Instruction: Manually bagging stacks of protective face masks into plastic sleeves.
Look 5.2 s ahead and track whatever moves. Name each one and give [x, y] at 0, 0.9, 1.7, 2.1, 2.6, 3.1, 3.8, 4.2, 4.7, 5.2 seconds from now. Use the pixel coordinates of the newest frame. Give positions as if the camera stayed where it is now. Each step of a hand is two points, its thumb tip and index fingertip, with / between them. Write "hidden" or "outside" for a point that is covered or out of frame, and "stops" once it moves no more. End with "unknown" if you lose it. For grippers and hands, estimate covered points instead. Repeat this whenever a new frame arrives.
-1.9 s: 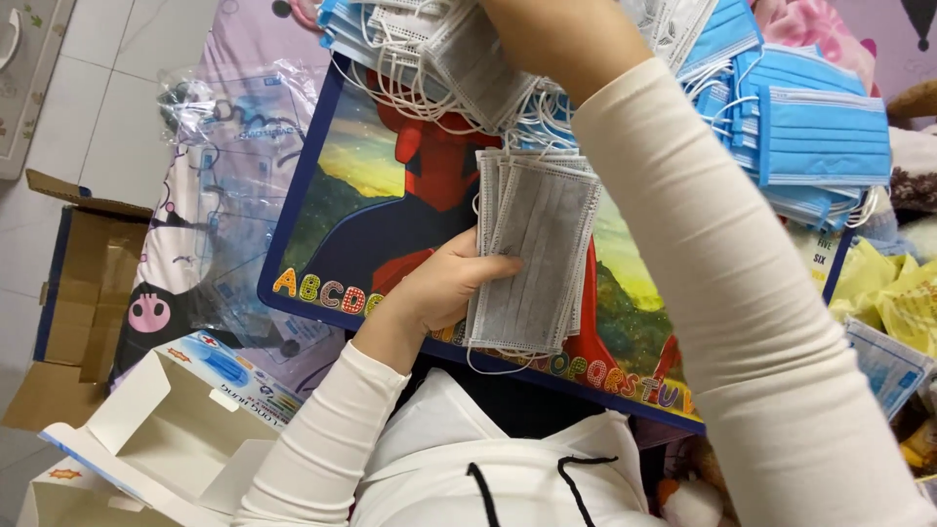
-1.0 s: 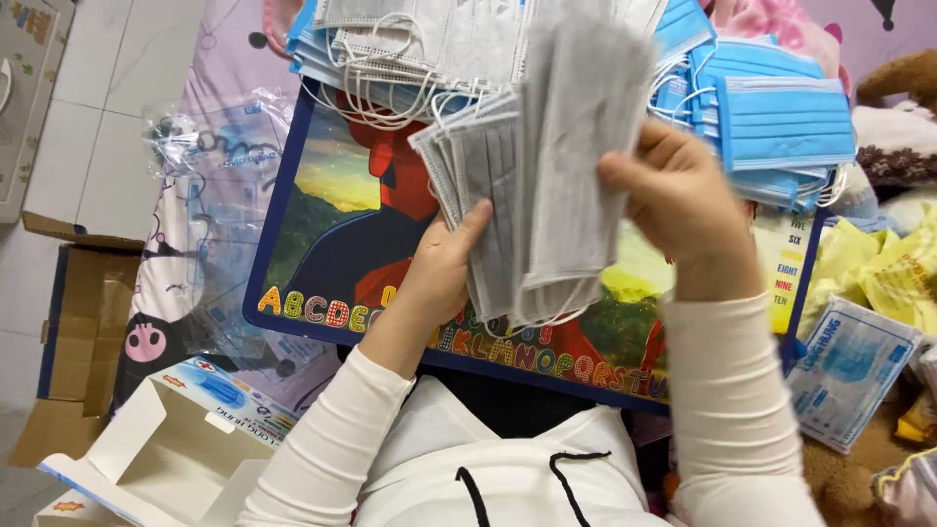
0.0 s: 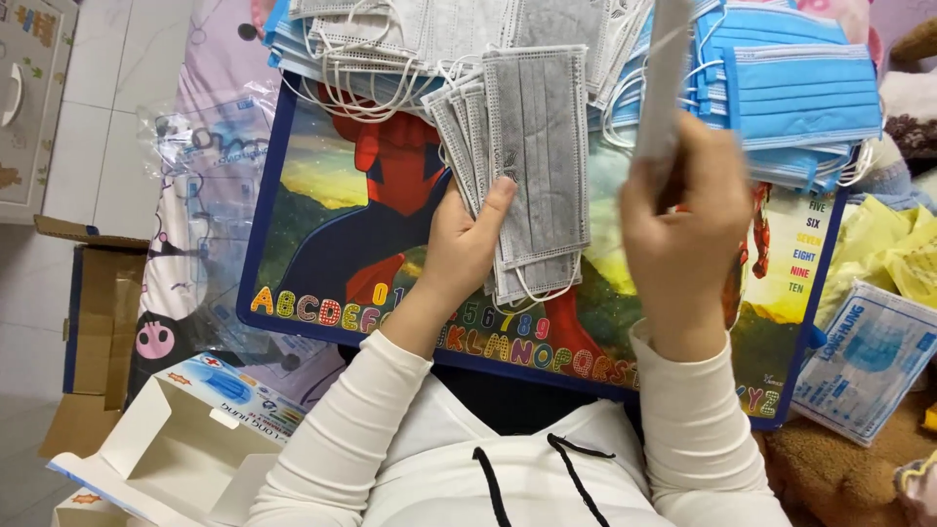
stack of gray face masks: [527, 173] [514, 182] [515, 178] [519, 173] [532, 174] [549, 184] [549, 188] [555, 196] [556, 198] [575, 205]
gray pleated face mask: [663, 85] [583, 177] [580, 182] [570, 188] [631, 148] hidden hidden hidden hidden hidden
left hand: [504, 188]/[511, 169] [525, 199]/[507, 169] [509, 206]/[498, 152] [551, 229]/[504, 152] [525, 212]/[512, 153] [521, 204]/[534, 180] [554, 216]/[541, 183] [491, 197]/[535, 178] [540, 228]/[527, 157] [525, 230]/[526, 172]
right hand: [641, 159]/[651, 119] [564, 207]/[578, 200] [572, 180]/[567, 179] [563, 180]/[549, 174] [623, 172]/[651, 107] [550, 192]/[558, 197] [547, 195]/[563, 192] [578, 215]/[566, 165] [550, 205]/[552, 213] [594, 206]/[583, 192]

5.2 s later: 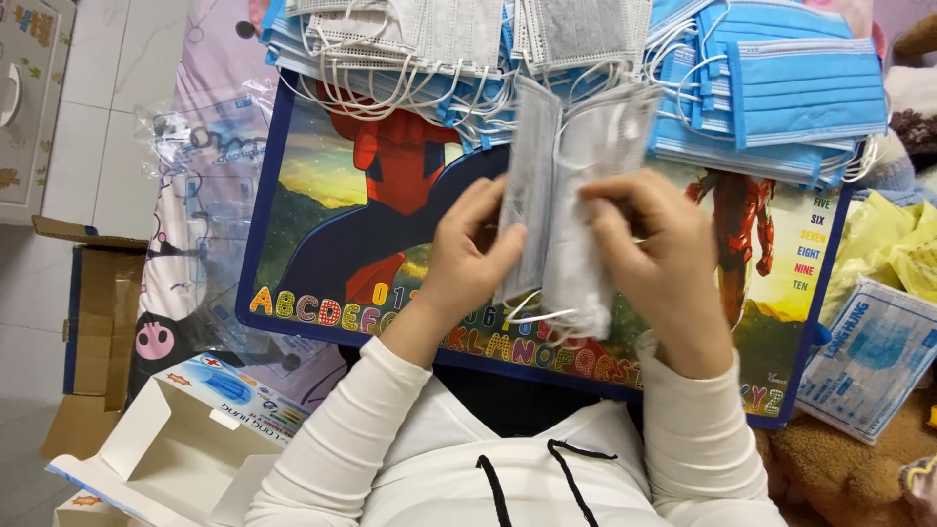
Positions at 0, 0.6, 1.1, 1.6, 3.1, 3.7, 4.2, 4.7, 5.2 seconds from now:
stack of gray face masks: [574, 205] [563, 225] [564, 227] [574, 238] [561, 231] [550, 232] [545, 225] [564, 265] [547, 249]
gray pleated face mask: [583, 29] [583, 29] [585, 34] [577, 228] hidden hidden hidden hidden hidden
gray pleated face mask: hidden hidden hidden hidden hidden [478, 217] [502, 226] [546, 273] [522, 227]
left hand: [524, 230]/[525, 172] outside/[564, 10] outside [534, 211]/[538, 224] unknown
right hand: [593, 206]/[581, 192] [560, 225]/[572, 222] [562, 223]/[571, 221] [596, 208]/[596, 223] [579, 194]/[591, 223] [536, 234]/[577, 253] [537, 213]/[563, 226] [578, 230]/[580, 248] [564, 265]/[564, 236]

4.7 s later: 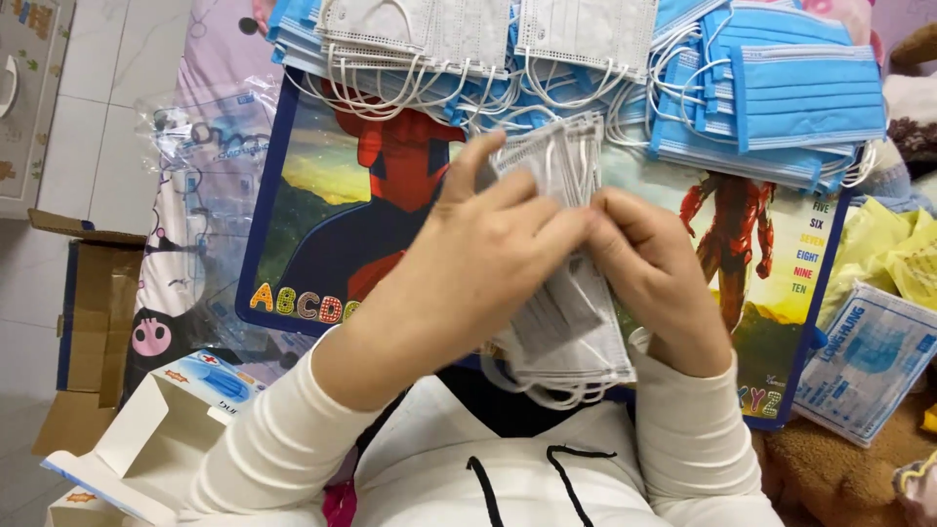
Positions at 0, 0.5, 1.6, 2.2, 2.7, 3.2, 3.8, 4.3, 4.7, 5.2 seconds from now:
stack of gray face masks: [567, 263] [549, 247] [545, 203] [573, 215] [549, 215] [539, 162] stops
gray pleated face mask: [549, 271] [524, 225] hidden hidden hidden hidden hidden hidden hidden hidden
left hand: [548, 247]/[567, 228] [546, 223]/[521, 128] [488, 227]/[490, 171] [503, 238]/[495, 223] [497, 234]/[451, 166] [485, 194]/[465, 167] [488, 190]/[468, 165] [488, 192]/[468, 167] stops
right hand: [580, 229]/[582, 247] [566, 264]/[565, 235] [590, 237]/[628, 150] [619, 207]/[660, 209] [573, 251]/[632, 171] [670, 194]/[679, 192] [606, 196]/[636, 174] [562, 252]/[575, 249] [600, 205]/[612, 218] [547, 263]/[597, 217]

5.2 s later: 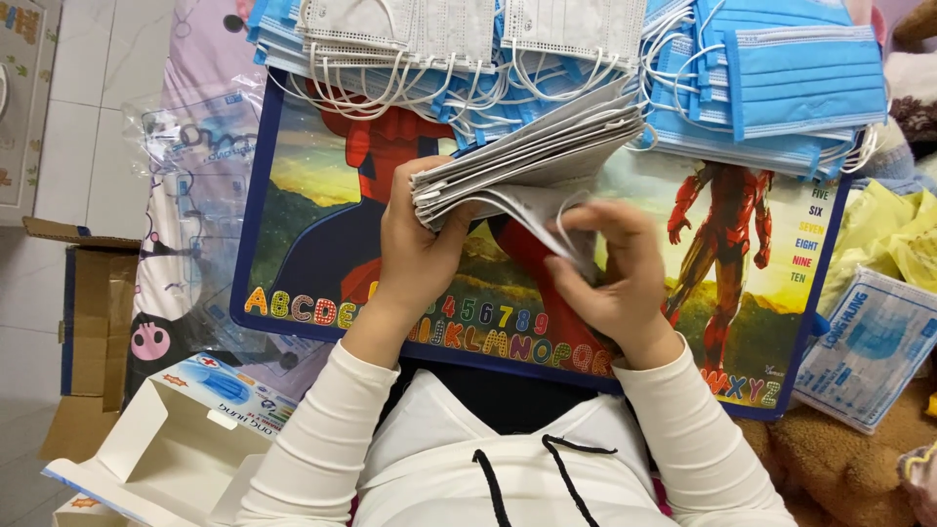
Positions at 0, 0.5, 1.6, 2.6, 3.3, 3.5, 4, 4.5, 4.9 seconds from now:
right hand: [539, 261]/[588, 213] [577, 215]/[579, 204] [566, 210]/[596, 193] [560, 222]/[566, 212] [575, 208]/[619, 196] [563, 221]/[613, 183] [566, 217]/[588, 200] [564, 215]/[590, 202] [570, 226]/[652, 183]

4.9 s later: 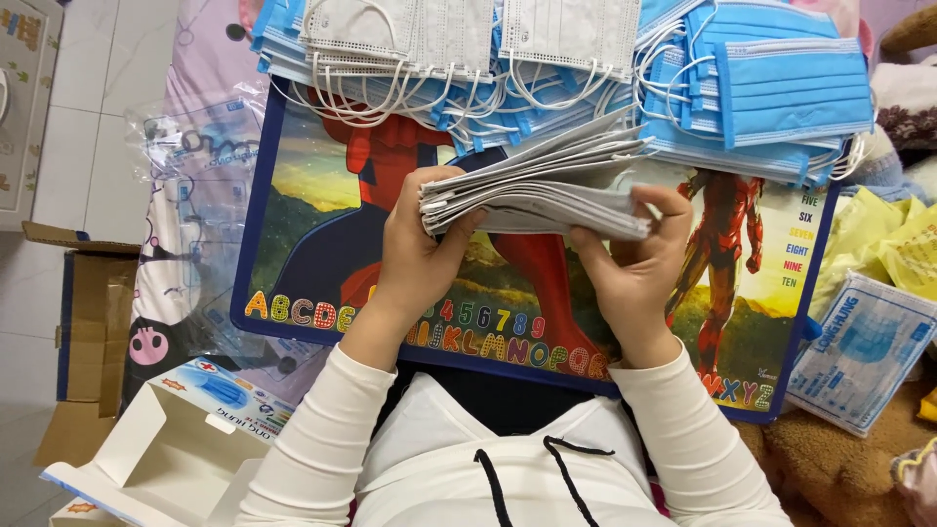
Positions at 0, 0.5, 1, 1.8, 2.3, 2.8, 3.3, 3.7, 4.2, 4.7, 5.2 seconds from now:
stack of gray face masks: [533, 181] [513, 184] [509, 183] [527, 193] [539, 194] [532, 197] [528, 198] [535, 200] [537, 198] [531, 190] [531, 191]
left hand: [483, 208]/[465, 186] [468, 196]/[448, 186] [459, 194]/[434, 193] [477, 204]/[453, 199] [481, 210]/[463, 203] [478, 208]/[460, 197] [470, 210]/[457, 204] [472, 209]/[462, 204] [481, 211]/[467, 196] stops
right hand: [569, 231]/[648, 188] [544, 251]/[559, 223] [552, 236]/[570, 223] [564, 246]/[658, 181] [571, 227]/[622, 180] [568, 235]/[594, 212] [546, 265]/[565, 221] [559, 233]/[579, 195] [561, 244]/[584, 213] [557, 245]/[585, 204] [570, 213]/[586, 197]

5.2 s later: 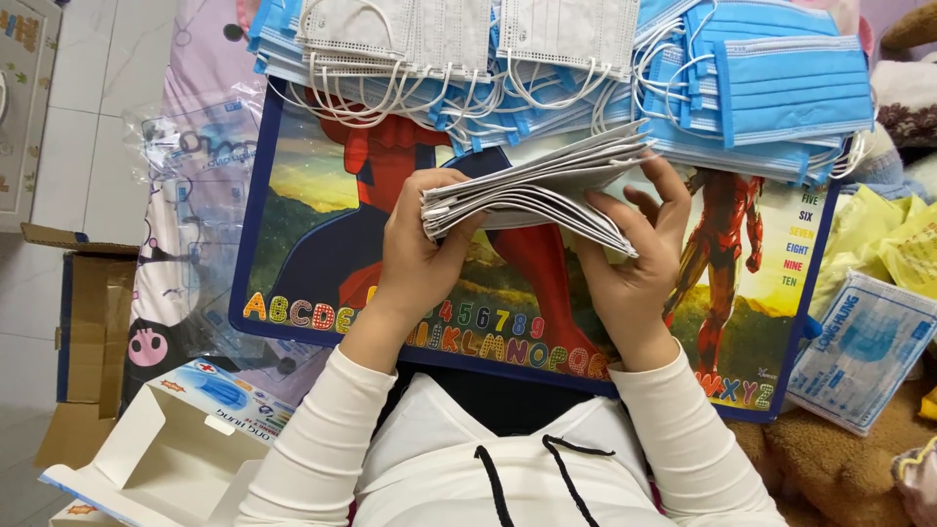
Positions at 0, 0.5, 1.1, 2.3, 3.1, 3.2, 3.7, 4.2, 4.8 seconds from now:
right hand: [571, 212]/[587, 196] [576, 230]/[608, 222] [573, 221]/[583, 228] [567, 222]/[583, 208] [559, 241]/[595, 195] [550, 239]/[563, 207] [548, 235]/[568, 217] [567, 224]/[587, 209] [547, 255]/[565, 226]

